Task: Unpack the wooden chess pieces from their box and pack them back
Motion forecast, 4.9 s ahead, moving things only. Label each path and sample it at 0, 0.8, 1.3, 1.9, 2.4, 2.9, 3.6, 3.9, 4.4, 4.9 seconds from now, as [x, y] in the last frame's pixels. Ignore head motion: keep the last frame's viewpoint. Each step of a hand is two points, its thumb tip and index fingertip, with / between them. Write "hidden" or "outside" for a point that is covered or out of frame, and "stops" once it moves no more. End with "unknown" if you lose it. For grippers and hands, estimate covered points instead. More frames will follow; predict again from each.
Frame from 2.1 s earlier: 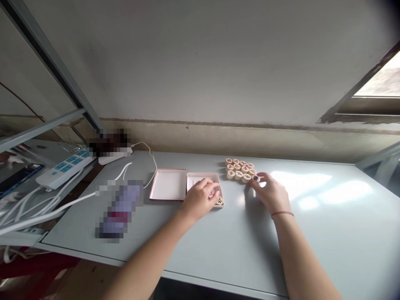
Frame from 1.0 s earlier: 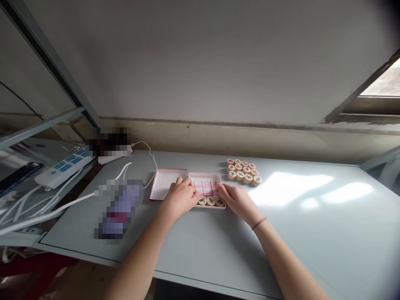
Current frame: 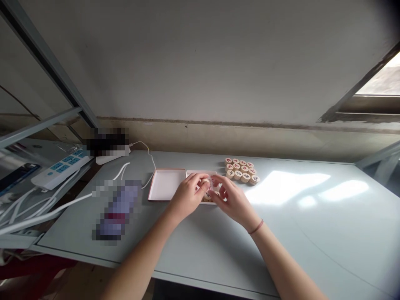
round wooden chess piece: [211, 184] [231, 185] hidden hidden hidden hidden hidden hidden hidden hidden
round wooden chess piece: [205, 182] [206, 180] [220, 183] [230, 183] stops
left hand: [208, 183]/[210, 180] [210, 186]/[210, 176] [213, 191]/[216, 181] [209, 189]/[214, 185] [209, 191]/[213, 187] [201, 187]/[206, 187] [190, 182]/[195, 182] [192, 186]/[194, 182] [203, 198]/[203, 195] [205, 201]/[202, 197]
right hand: [212, 190]/[211, 180] [229, 183]/[231, 186] [221, 186]/[220, 183] [231, 185]/[228, 181] [229, 186]/[230, 183] [231, 183]/[234, 182] [209, 196]/[205, 193] [208, 197]/[206, 194] [213, 191]/[211, 187] [207, 200]/[203, 197]

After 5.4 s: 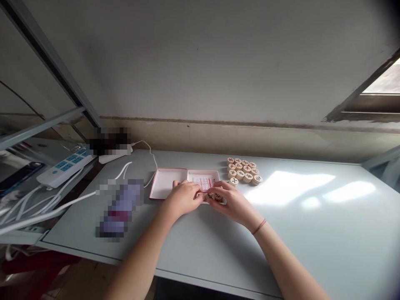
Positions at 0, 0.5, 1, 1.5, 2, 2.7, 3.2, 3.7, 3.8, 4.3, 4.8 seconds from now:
round wooden chess piece: hidden hidden [220, 189] [234, 179] [252, 183] hidden hidden hidden hidden hidden hidden
round wooden chess piece: [201, 196] [202, 196] [207, 185] [196, 174] [196, 174] [211, 184] [236, 184] [242, 185] stops
left hand: [201, 194]/[200, 200] [203, 197]/[207, 196] [216, 186]/[215, 183] [203, 178]/[201, 169] [202, 172]/[202, 170] [214, 189]/[214, 173] [219, 195]/[222, 178] [219, 197]/[223, 190] [218, 196]/[223, 191] [218, 196]/[223, 194] [217, 196]/[222, 195]
right hand: [210, 199]/[207, 194] [209, 202]/[207, 193] [215, 192]/[212, 184] [232, 184]/[230, 176] [251, 186]/[249, 183] [228, 187]/[229, 183] [234, 189]/[231, 186] [242, 190]/[242, 188] stops

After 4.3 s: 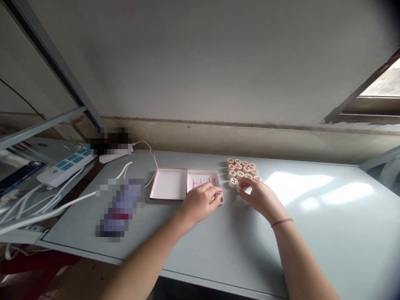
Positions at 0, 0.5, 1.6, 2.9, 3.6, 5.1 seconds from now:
round wooden chess piece: hidden hidden hidden hidden [211, 184] [218, 191]
left hand: [218, 196]/[223, 193] [217, 196]/[223, 195] [214, 193]/[219, 192] [209, 195]/[208, 200] [212, 182]/[214, 182] [220, 195]/[223, 182]
right hand: [242, 189]/[240, 187] [242, 190]/[241, 188] [243, 189]/[247, 189] [215, 206]/[217, 203] [215, 194]/[216, 180] [222, 189]/[221, 190]

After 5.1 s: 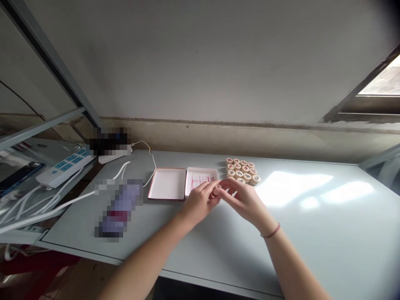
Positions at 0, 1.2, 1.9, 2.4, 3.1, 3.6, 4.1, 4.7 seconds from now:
round wooden chess piece: [216, 191] [248, 187] stops
round wooden chess piece: hidden hidden hidden hidden [220, 192] [229, 182] [258, 178] [267, 182]
round wooden chess piece: hidden hidden hidden [215, 194] [215, 190] [210, 181] [207, 180] [211, 184]
left hand: [219, 195]/[221, 182] [216, 196]/[223, 188] [215, 195]/[221, 188] [219, 200]/[214, 187] [217, 193]/[215, 193] [213, 185]/[214, 180] [210, 184]/[211, 176] [216, 189]/[216, 179]
right hand: [220, 189]/[219, 190] [247, 189]/[247, 187] [248, 190]/[249, 187] [250, 189]/[250, 184] [218, 198]/[216, 193] [227, 186]/[225, 182] [254, 181]/[255, 177] [263, 184]/[265, 180]

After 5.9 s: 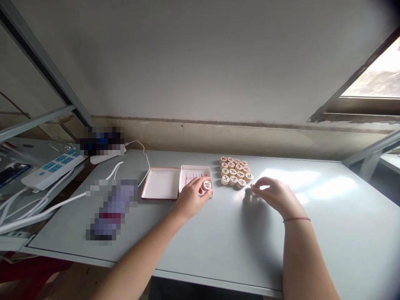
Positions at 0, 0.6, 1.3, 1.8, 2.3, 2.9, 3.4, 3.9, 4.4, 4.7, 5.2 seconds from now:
white box tray: [196, 181] [196, 181] [196, 181] [196, 181] [196, 181] [194, 181] [193, 182] [201, 182] [204, 174] stops
red-edged box lid: [161, 183] [161, 183] [161, 183] [161, 183] [161, 183] [161, 183] [161, 183] [167, 179] [170, 176] stops
folded red-lined chessboard sheet: [193, 178] [193, 178] [193, 178] [193, 178] [193, 178] [192, 181] [189, 181] [233, 212] [236, 202] [239, 203] [241, 202]
round wooden chess piece: [206, 185] [213, 189] [250, 187] [252, 186] [251, 186] stops
left hand: [209, 191]/[211, 181] [212, 193]/[215, 179] [211, 195]/[216, 185] [210, 194]/[215, 186] [207, 194]/[211, 189] [182, 199]/[183, 193] [180, 202]/[183, 199] [189, 197]/[188, 198] [194, 188]/[192, 190] stops
right hand: [252, 187]/[256, 190] [209, 191]/[210, 189] [248, 187]/[250, 187] [248, 187]/[252, 187] [248, 189]/[256, 186] [205, 181]/[200, 178] [196, 178]/[194, 179] [241, 208]/[238, 205] [232, 215]/[233, 199] [232, 217]/[230, 197] [222, 213]/[218, 199]

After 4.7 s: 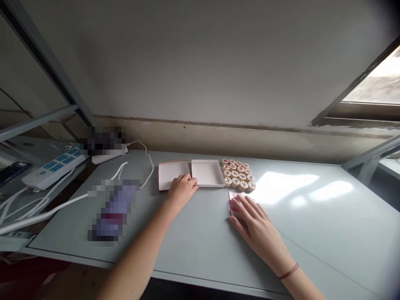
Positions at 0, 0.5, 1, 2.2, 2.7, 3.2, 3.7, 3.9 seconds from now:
left hand: [197, 186]/[195, 187] [195, 186]/[194, 189] [200, 196]/[197, 200] [205, 202]/[201, 210] stops
right hand: [234, 219]/[232, 199] [224, 215]/[220, 201] [208, 204]/[211, 211] [212, 205]/[215, 211] stops

